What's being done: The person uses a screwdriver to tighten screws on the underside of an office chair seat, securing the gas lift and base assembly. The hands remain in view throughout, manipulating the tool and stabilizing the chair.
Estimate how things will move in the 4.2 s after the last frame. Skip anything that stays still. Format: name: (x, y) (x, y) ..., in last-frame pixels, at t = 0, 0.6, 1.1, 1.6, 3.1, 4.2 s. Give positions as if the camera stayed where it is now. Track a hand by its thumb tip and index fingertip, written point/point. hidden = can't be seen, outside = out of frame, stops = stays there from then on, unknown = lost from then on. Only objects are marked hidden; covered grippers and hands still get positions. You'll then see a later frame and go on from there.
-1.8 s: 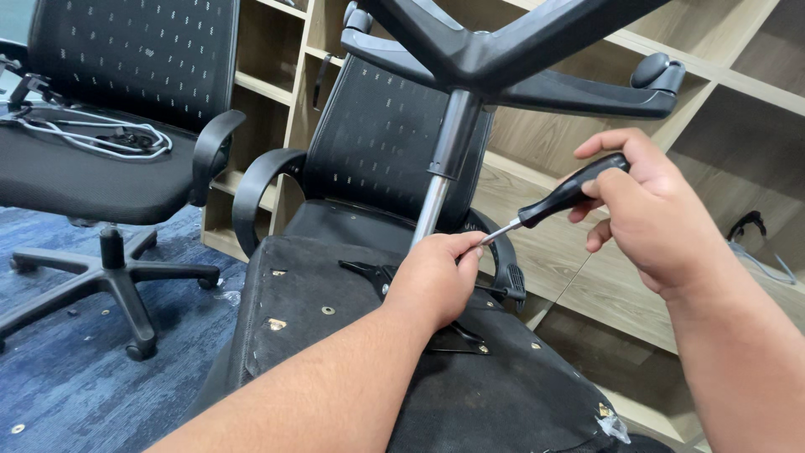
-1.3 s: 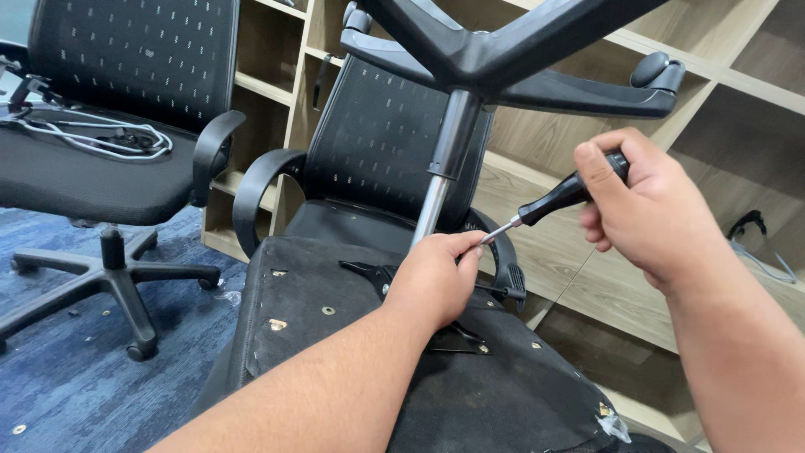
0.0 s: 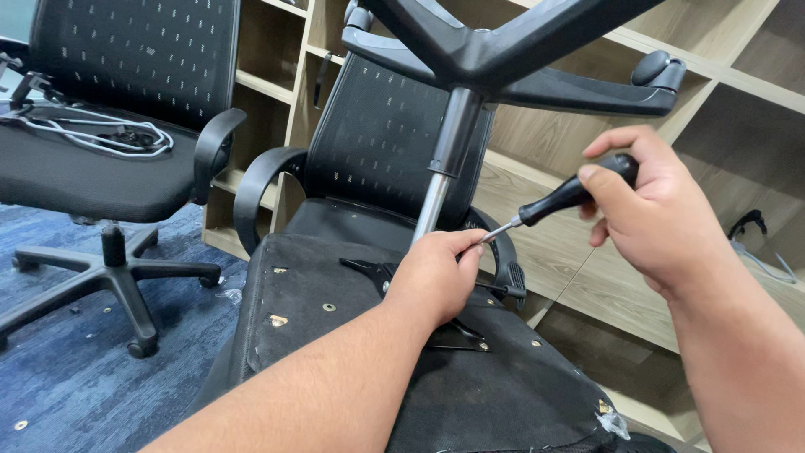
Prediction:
right hand: (585, 169)/(583, 156) (584, 168)/(570, 160) (591, 160)/(576, 165) (587, 167)/(582, 148) (583, 161)/(577, 164) (594, 161)/(577, 180)

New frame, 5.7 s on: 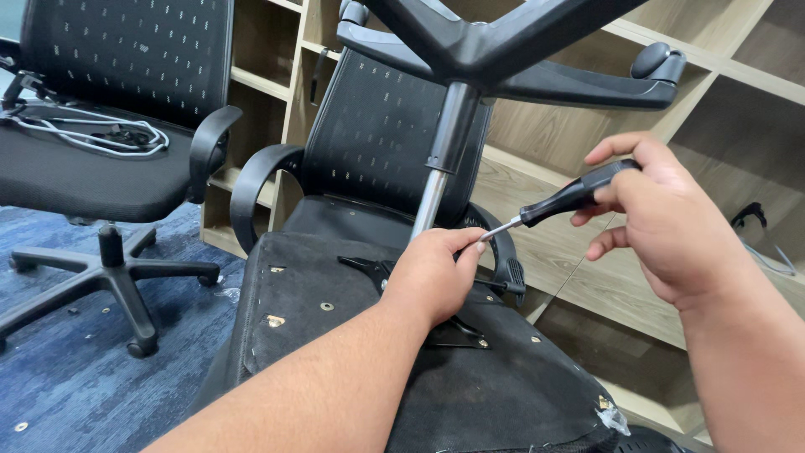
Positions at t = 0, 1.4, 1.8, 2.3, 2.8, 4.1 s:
right hand: (605, 179)/(591, 163) (602, 180)/(594, 162) (599, 179)/(590, 165) (606, 179)/(593, 166) (594, 170)/(582, 176) (590, 171)/(587, 162)

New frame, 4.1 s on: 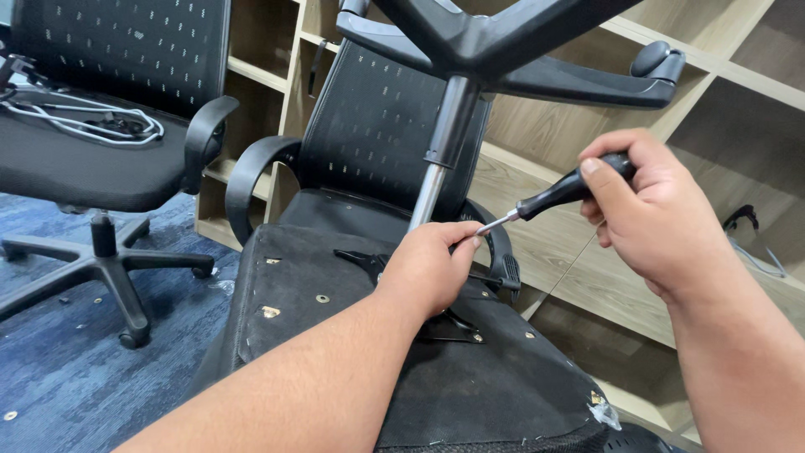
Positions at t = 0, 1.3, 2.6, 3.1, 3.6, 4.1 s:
black-handled screwdriver: (551, 196) (552, 204) (554, 212) (553, 204) (555, 214) (556, 215)
right hand: (590, 170)/(587, 162) (601, 173)/(583, 166) (595, 173)/(579, 182) (601, 190)/(596, 170) (608, 193)/(588, 183) (601, 186)/(579, 179)

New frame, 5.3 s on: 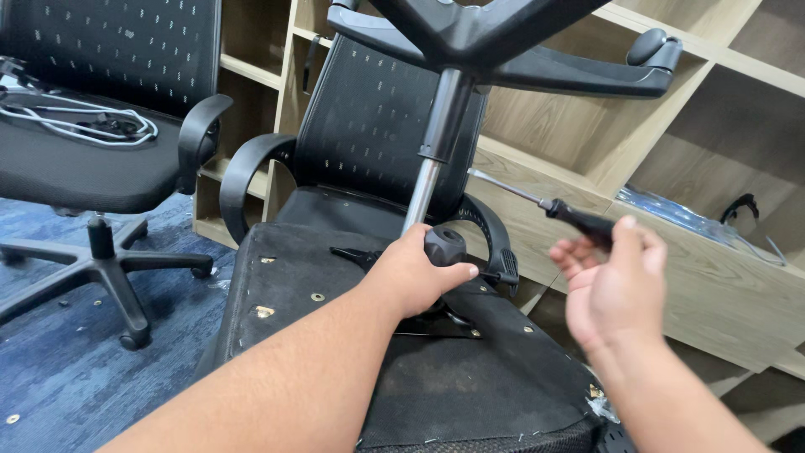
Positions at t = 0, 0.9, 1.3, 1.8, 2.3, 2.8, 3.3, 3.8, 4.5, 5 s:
black-handled screwdriver: (561, 211) (541, 277) (528, 281) (518, 285) (531, 294) (533, 290) (535, 292) stops
left hand: (470, 275)/(429, 236) (194, 431)/(185, 419) outside (182, 314)/(174, 320) (453, 305)/(453, 290) (484, 332)/(494, 288) (489, 335)/(488, 305) stops
right hand: (631, 224)/(625, 227) (586, 252)/(600, 238) (568, 257)/(577, 245) (561, 268)/(563, 256) (563, 274)/(579, 268) (566, 273)/(577, 267) (567, 270)/(566, 270) (576, 269)/(572, 270) (570, 267)/(568, 270) (576, 281)/(574, 276)

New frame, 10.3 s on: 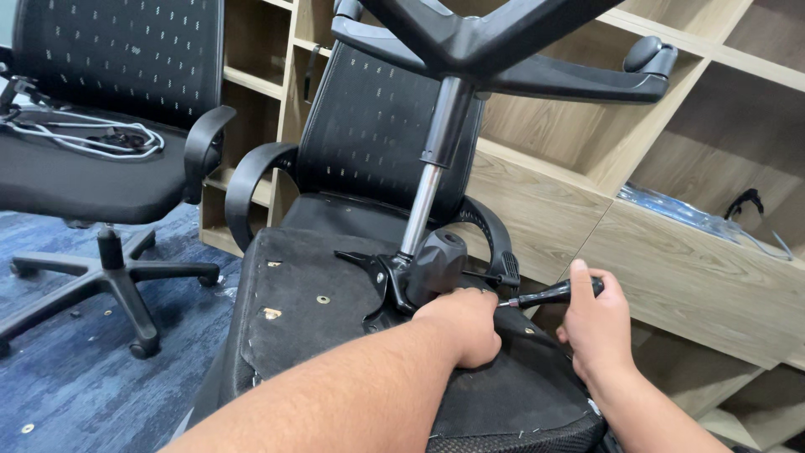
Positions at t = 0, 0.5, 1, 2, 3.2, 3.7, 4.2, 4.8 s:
right hand: (578, 266)/(573, 272) (574, 272)/(575, 273) (583, 279)/(579, 269) (581, 273)/(578, 267) (576, 283)/(573, 275) (573, 269)/(573, 274) (580, 283)/(581, 270) (569, 273)/(570, 275)

